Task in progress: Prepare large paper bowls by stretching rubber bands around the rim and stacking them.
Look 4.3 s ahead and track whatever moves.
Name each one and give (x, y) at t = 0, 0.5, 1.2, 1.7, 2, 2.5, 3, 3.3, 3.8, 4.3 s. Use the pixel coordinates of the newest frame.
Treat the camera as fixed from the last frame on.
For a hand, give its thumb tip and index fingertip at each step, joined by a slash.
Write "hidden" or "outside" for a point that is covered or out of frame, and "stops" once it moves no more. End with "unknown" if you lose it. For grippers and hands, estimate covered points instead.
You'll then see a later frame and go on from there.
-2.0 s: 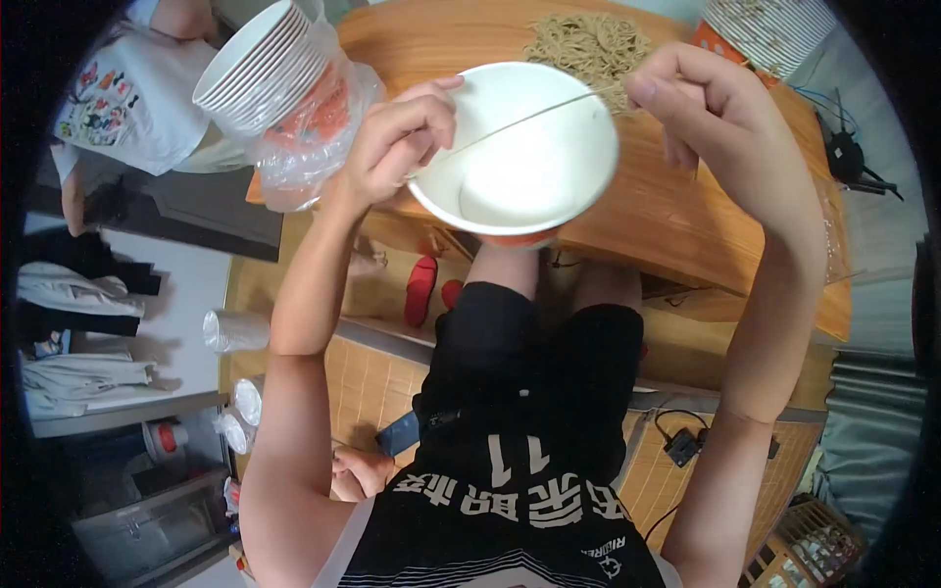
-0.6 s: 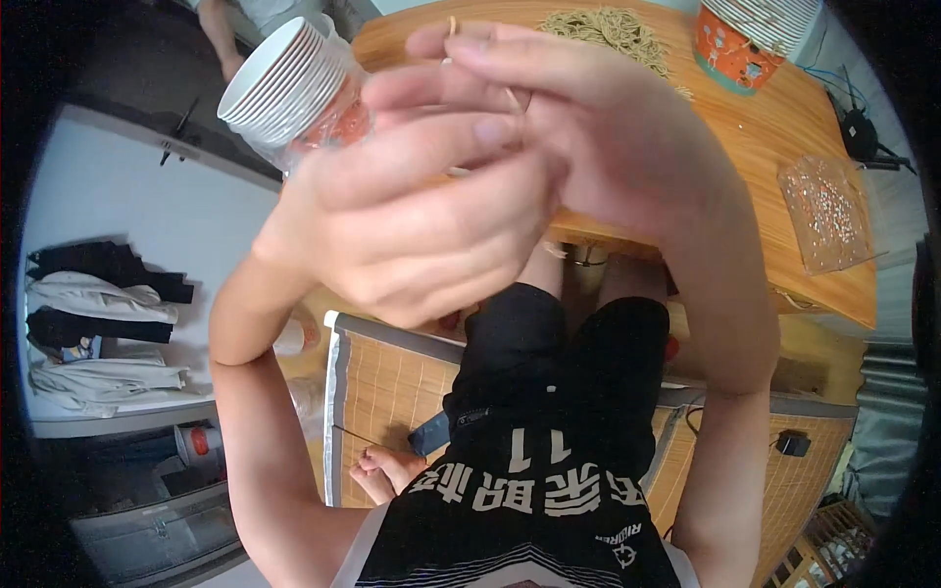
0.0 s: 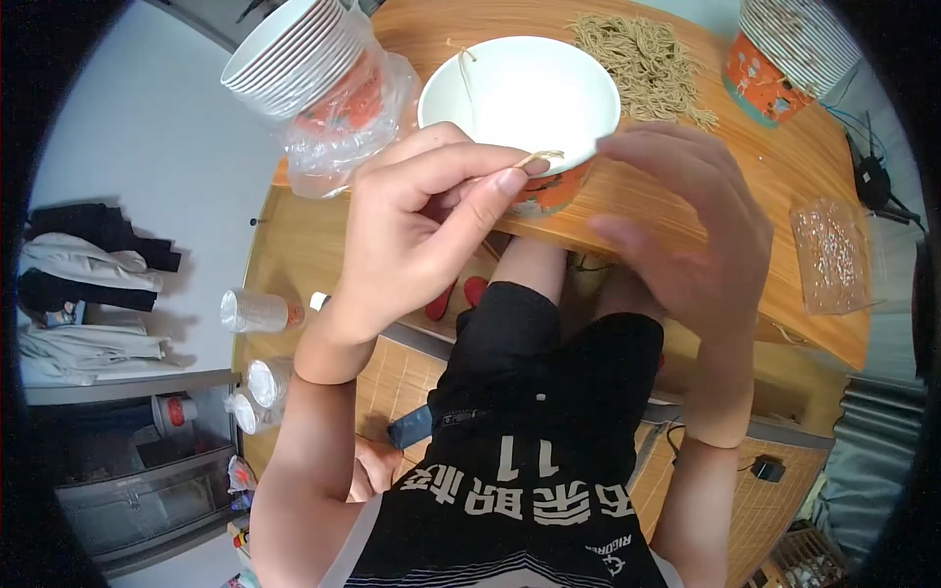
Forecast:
orange and white paper bowl: (520, 115) (520, 115) (520, 115) (520, 115) (520, 115) (520, 115) (520, 115) (520, 115) (520, 115) (546, 123)
piece of tan twine: (478, 125) (472, 143) (483, 128) (486, 128) (486, 130) (493, 139) (493, 140) (492, 151) (484, 144) (436, 139)
left hand: (509, 177)/(523, 161) (519, 204)/(533, 184) (533, 217)/(546, 191) (546, 219)/(559, 193) (550, 228)/(564, 204) (565, 230)/(582, 211) (561, 231)/(581, 211) (577, 253)/(594, 237) (549, 221)/(559, 201) (495, 198)/(492, 188)
right hand: (607, 204)/(615, 143) (579, 182)/(588, 178) (594, 205)/(604, 187) (611, 203)/(627, 182) (589, 227)/(613, 200) (600, 218)/(603, 229) (598, 242)/(616, 219) (603, 231)/(623, 235) (635, 176)/(617, 186) (564, 183)/(552, 167)

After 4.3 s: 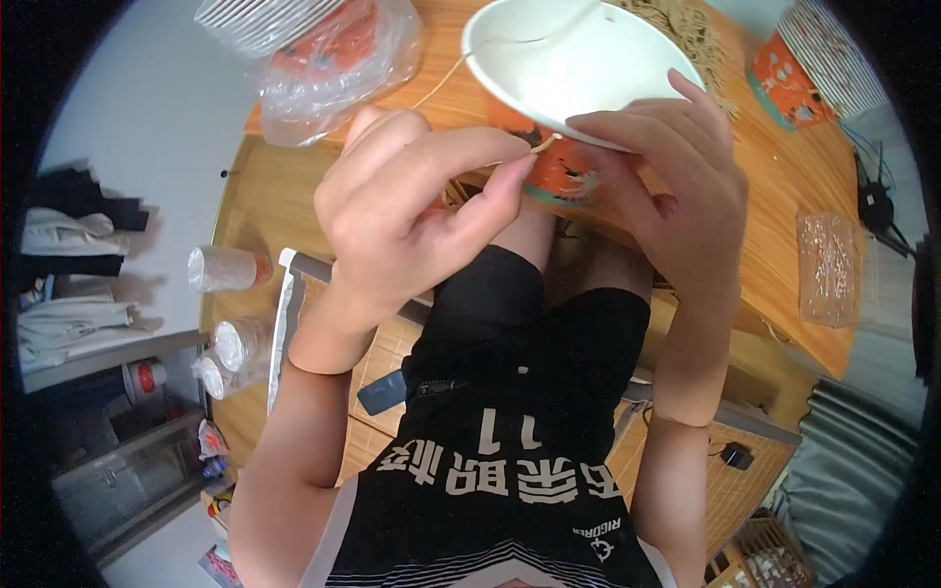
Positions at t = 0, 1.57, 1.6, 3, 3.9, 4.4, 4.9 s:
orange and white paper bowl: (578, 81) (598, 84) (598, 83) (603, 107) stops
piece of tan twine: (447, 79) (485, 81) (485, 81) (504, 73) (507, 82) (523, 78) (509, 67)
left hand: (511, 157)/(513, 145) (532, 179)/(532, 161) (532, 181)/(533, 162) (477, 137)/(496, 129) (512, 154)/(513, 136) (515, 150)/(517, 140) (509, 125)/(509, 118)
right hand: (590, 150)/(581, 131) (598, 136)/(570, 126) (601, 140)/(571, 129) (547, 165)/(530, 152) (494, 215)/(547, 167) (501, 130)/(506, 107) (489, 133)/(479, 149)

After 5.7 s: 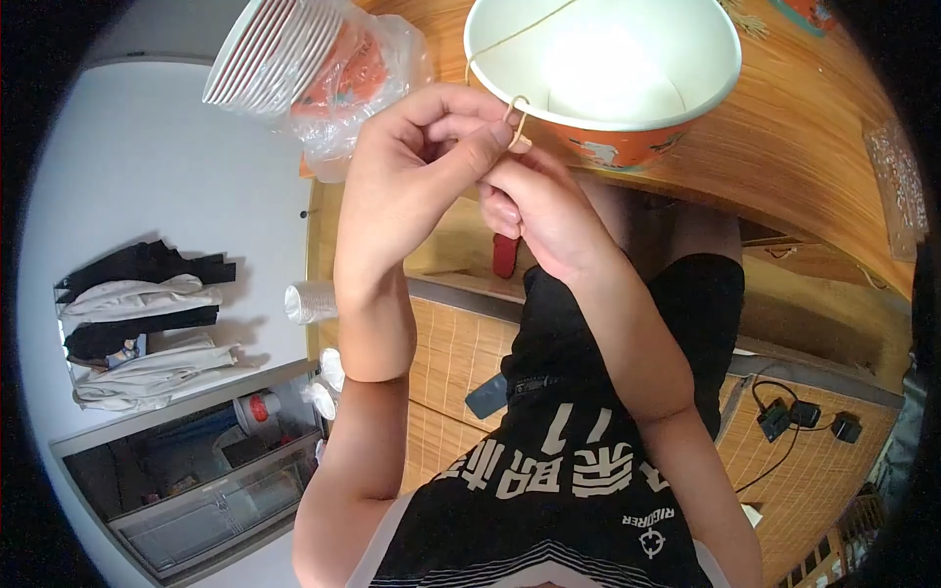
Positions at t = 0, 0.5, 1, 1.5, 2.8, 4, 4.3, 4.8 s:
piece of tan twine: (470, 62) (483, 65) (489, 75) (487, 80) (507, 64) (502, 66) (497, 67) (482, 68)
left hand: (502, 126)/(507, 114) (522, 141)/(520, 127) (529, 139)/(537, 126) (538, 138)/(543, 127) (582, 149)/(580, 128) (572, 156)/(564, 135) (570, 156)/(563, 138) (563, 150)/(546, 135)
right hand: (470, 148)/(461, 168) (504, 163)/(493, 140) (554, 157)/(537, 133) (550, 163)/(550, 152) (604, 111)/(599, 98) (626, 120)/(589, 116) (621, 130)/(595, 108) (621, 118)/(581, 81)

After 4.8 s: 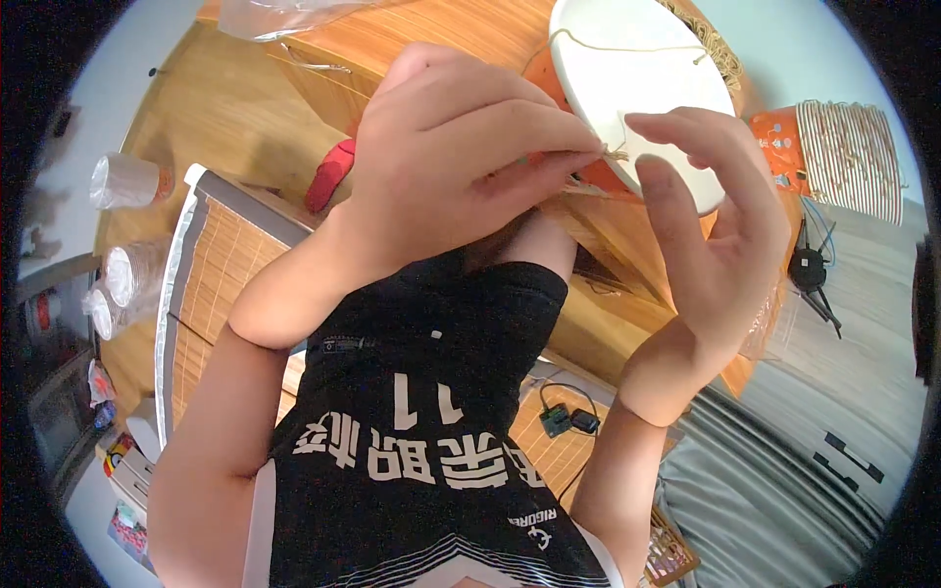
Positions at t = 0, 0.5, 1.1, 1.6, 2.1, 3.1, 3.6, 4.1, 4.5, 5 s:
piece of tan twine: (568, 38) (546, 51) (498, 72) (511, 54) (522, 54) (538, 60) (540, 64) (539, 64) (546, 60) (546, 79)
left hand: (561, 155)/(576, 140) (539, 172)/(549, 142) (506, 167)/(518, 119) (518, 143)/(518, 101) (535, 127)/(535, 110) (533, 157)/(540, 136) (539, 162)/(550, 145) (524, 155)/(549, 135) (546, 148)/(566, 125) (554, 163)/(589, 147)
right hand: (638, 172)/(648, 131) (550, 233)/(555, 198) (530, 152)/(517, 146) (526, 151)/(521, 137) (509, 153)/(529, 141) (584, 147)/(592, 136) (579, 157)/(588, 139) (575, 166)/(583, 140) (608, 165)/(604, 138) (618, 160)/(615, 136)

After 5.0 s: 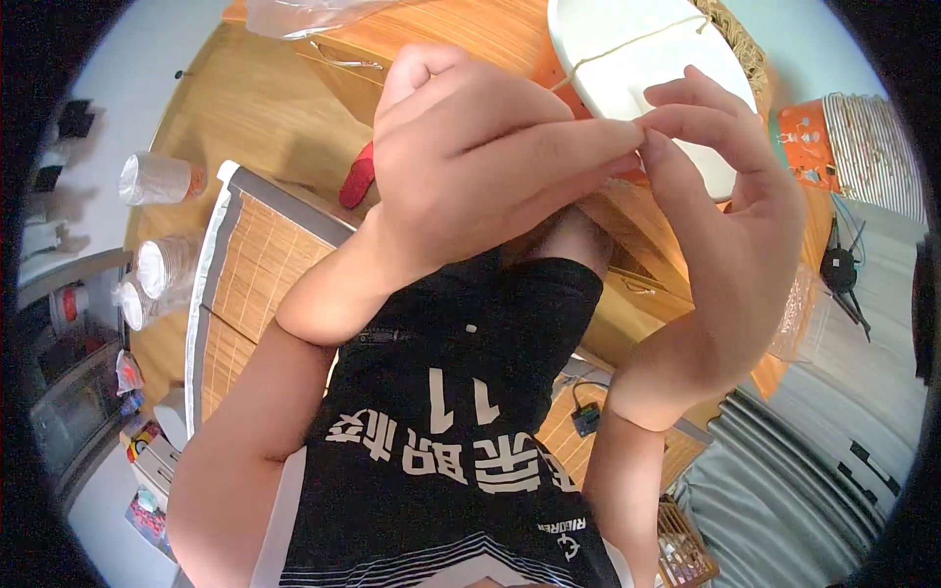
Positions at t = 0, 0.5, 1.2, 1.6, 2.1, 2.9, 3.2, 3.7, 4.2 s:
orange and white paper bowl: (650, 79) (653, 87) (652, 103) (662, 84) (650, 70) (623, 47) stops
piece of tan twine: (576, 68) (577, 49) (599, 60) (630, 56) (637, 56) (646, 56) (651, 59) (617, 56) (617, 73)
left hand: (588, 153)/(622, 135) (556, 116)/(587, 94) (544, 95)/(562, 77) (600, 94)/(607, 59) (591, 111)/(640, 21) (588, 116)/(614, 66) (597, 118)/(622, 69) (596, 106)/(651, 71) (622, 62)/(678, 49)
right hand: (651, 149)/(647, 125) (635, 140)/(635, 117) (621, 156)/(621, 134) (627, 128)/(627, 115) (633, 118)/(636, 109) (658, 123)/(657, 104) (701, 142)/(700, 106) (646, 127)/(644, 118) (639, 137)/(644, 133)

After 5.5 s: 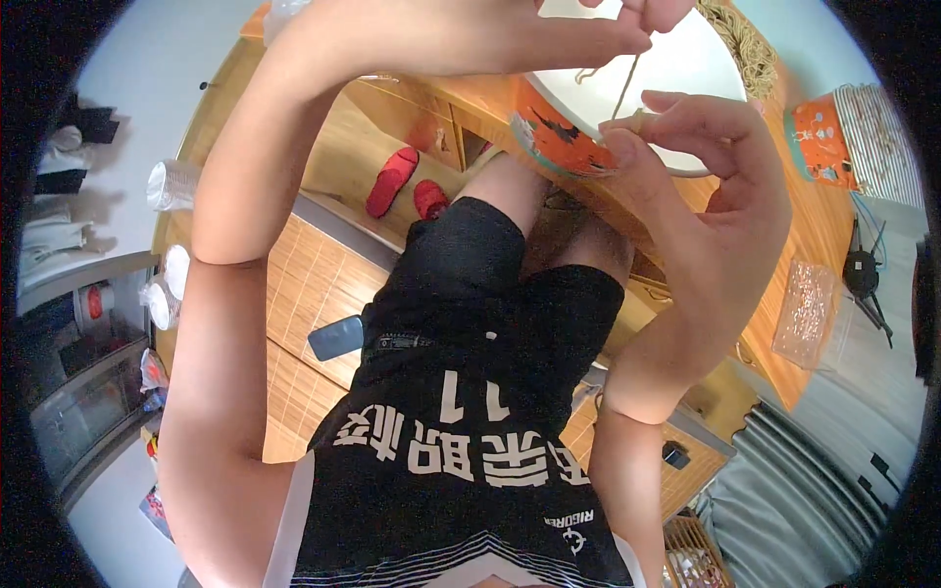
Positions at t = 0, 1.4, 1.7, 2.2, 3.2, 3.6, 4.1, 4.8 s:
orange and white paper bowl: (625, 82) (625, 82) (625, 82) (776, 88) hidden hidden hidden hidden
piece of tan twine: (632, 71) (562, 55) (587, 53) (702, 49) hidden hidden hidden hidden
left hand: (605, 36)/(647, 16) (472, 40)/(454, 11) (555, 22)/outside (640, 25)/(670, 15) unknown
right hand: (620, 144)/(652, 127) (654, 124)/(724, 138) (668, 123)/(715, 99) (736, 179)/(756, 169) unknown

